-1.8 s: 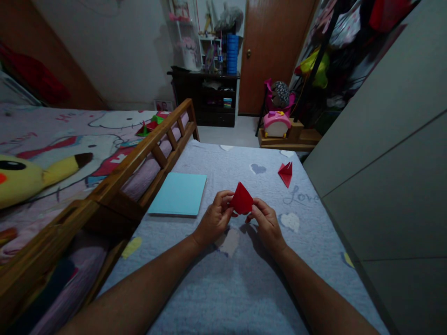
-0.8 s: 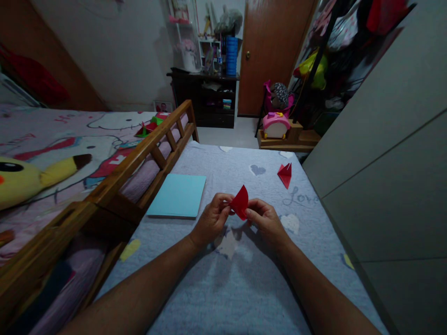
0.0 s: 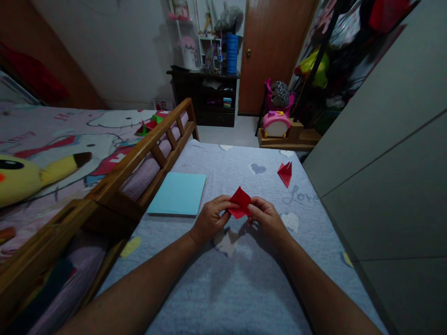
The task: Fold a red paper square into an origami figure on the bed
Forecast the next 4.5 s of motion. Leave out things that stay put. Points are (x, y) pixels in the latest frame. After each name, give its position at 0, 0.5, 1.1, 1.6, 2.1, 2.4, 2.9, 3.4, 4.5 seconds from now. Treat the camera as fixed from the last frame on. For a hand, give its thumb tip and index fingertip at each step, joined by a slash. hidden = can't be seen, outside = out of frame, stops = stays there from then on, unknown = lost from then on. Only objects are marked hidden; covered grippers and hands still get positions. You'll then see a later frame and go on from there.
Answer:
red folded origami paper: (240, 203) (240, 203) (242, 205) (242, 202) (243, 205) (243, 206) (244, 210) (244, 209) (251, 217)
left hand: (231, 211)/(243, 209) (233, 213)/(245, 211) (232, 212)/(244, 211) (235, 213)/(245, 209) (233, 214)/(245, 208) (234, 216)/(246, 209) (234, 218)/(245, 213) (236, 220)/(247, 210) (242, 228)/(255, 226)
right hand: (247, 206)/(245, 206) (241, 213)/(244, 210) (249, 205)/(243, 208) (245, 209)/(243, 208) (248, 206)/(243, 208) (246, 207)/(245, 211) (245, 208)/(247, 212) (246, 206)/(247, 214) (255, 207)/(255, 210)

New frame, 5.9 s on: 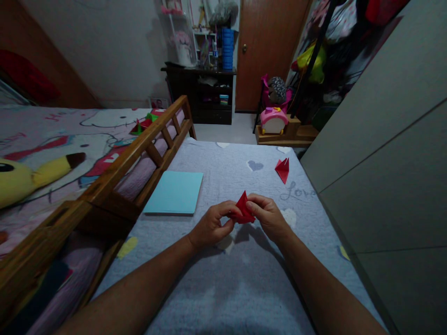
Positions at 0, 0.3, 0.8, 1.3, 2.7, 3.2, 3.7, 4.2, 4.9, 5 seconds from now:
red folded origami paper: (244, 210) (240, 216) (240, 213) (239, 215) (242, 228) (242, 230) (238, 224) stops
left hand: (237, 222)/(242, 222) (233, 204)/(234, 202) (232, 212)/(238, 203) (238, 213)/(231, 203) (237, 222)/(245, 217) (239, 222)/(246, 217) (242, 218)/(240, 214) (242, 218)/(240, 214) (240, 216)/(241, 215) (240, 214)/(241, 214)
right hand: (245, 204)/(241, 207) (241, 205)/(239, 210) (241, 204)/(240, 208) (240, 206)/(241, 211) (245, 212)/(245, 215) (246, 210)/(247, 217) (240, 207)/(238, 206) (239, 208)/(239, 206) (237, 208)/(242, 209) (237, 208)/(242, 209)

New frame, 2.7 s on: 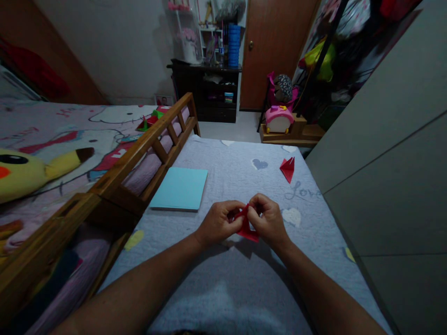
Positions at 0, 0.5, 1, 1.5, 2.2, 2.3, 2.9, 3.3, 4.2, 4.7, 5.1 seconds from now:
red folded origami paper: (247, 225) (247, 227) (243, 221) (243, 221) (243, 222) (243, 222) (241, 219) stops
left hand: (242, 219)/(249, 215) (243, 220)/(251, 215) (247, 215)/(244, 212) (247, 216)/(244, 212) (245, 213)/(246, 212) (245, 212)/(245, 212) stops
right hand: (250, 210)/(250, 213) (251, 208)/(252, 215) (246, 205)/(243, 203) (244, 206)/(244, 204) (242, 205)/(246, 206) stops

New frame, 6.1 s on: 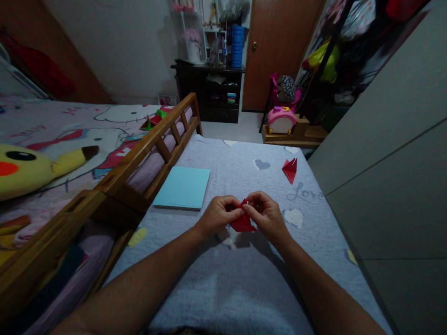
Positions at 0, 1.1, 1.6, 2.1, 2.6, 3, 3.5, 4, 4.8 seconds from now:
left hand: (247, 211)/(245, 213) (247, 209)/(246, 211) (246, 207)/(243, 208) (247, 207)/(244, 209) (243, 203)/(245, 209) (244, 205)/(245, 209) (245, 207)/(244, 209) stops

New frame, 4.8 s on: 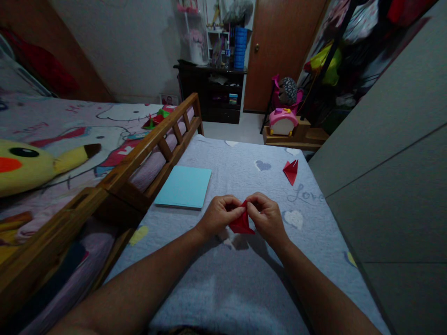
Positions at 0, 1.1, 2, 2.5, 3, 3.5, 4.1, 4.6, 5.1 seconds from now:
left hand: (247, 209)/(244, 212) (248, 209)/(244, 211) (244, 204)/(239, 206) (243, 203)/(239, 205) (243, 201)/(238, 203) (244, 203)/(239, 205) stops
right hand: (247, 204)/(245, 208) (245, 203)/(245, 208) (239, 209)/(238, 212) (241, 210)/(241, 215) (243, 208)/(241, 216) (242, 209)/(244, 218) (241, 210)/(243, 217) (240, 212)/(243, 218) (243, 210)/(241, 211)

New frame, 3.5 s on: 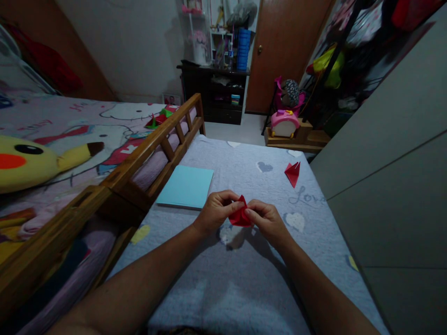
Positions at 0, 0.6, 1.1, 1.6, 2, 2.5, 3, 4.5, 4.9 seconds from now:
red folded origami paper: (240, 213) (239, 214) (239, 216) (242, 212) (238, 204) (236, 201) (235, 205) stops
left hand: (246, 204)/(241, 206) (246, 205)/(242, 208) (247, 208)/(243, 209) (247, 207)/(242, 209) (240, 198)/(236, 203) (238, 195)/(236, 199) stops
right hand: (244, 210)/(246, 219) (243, 212)/(245, 218) (242, 213)/(245, 219) (245, 212)/(243, 212) (248, 215)/(247, 210) (248, 212)/(247, 209) (244, 216)/(241, 210) (246, 216)/(237, 209) (244, 219)/(234, 212)

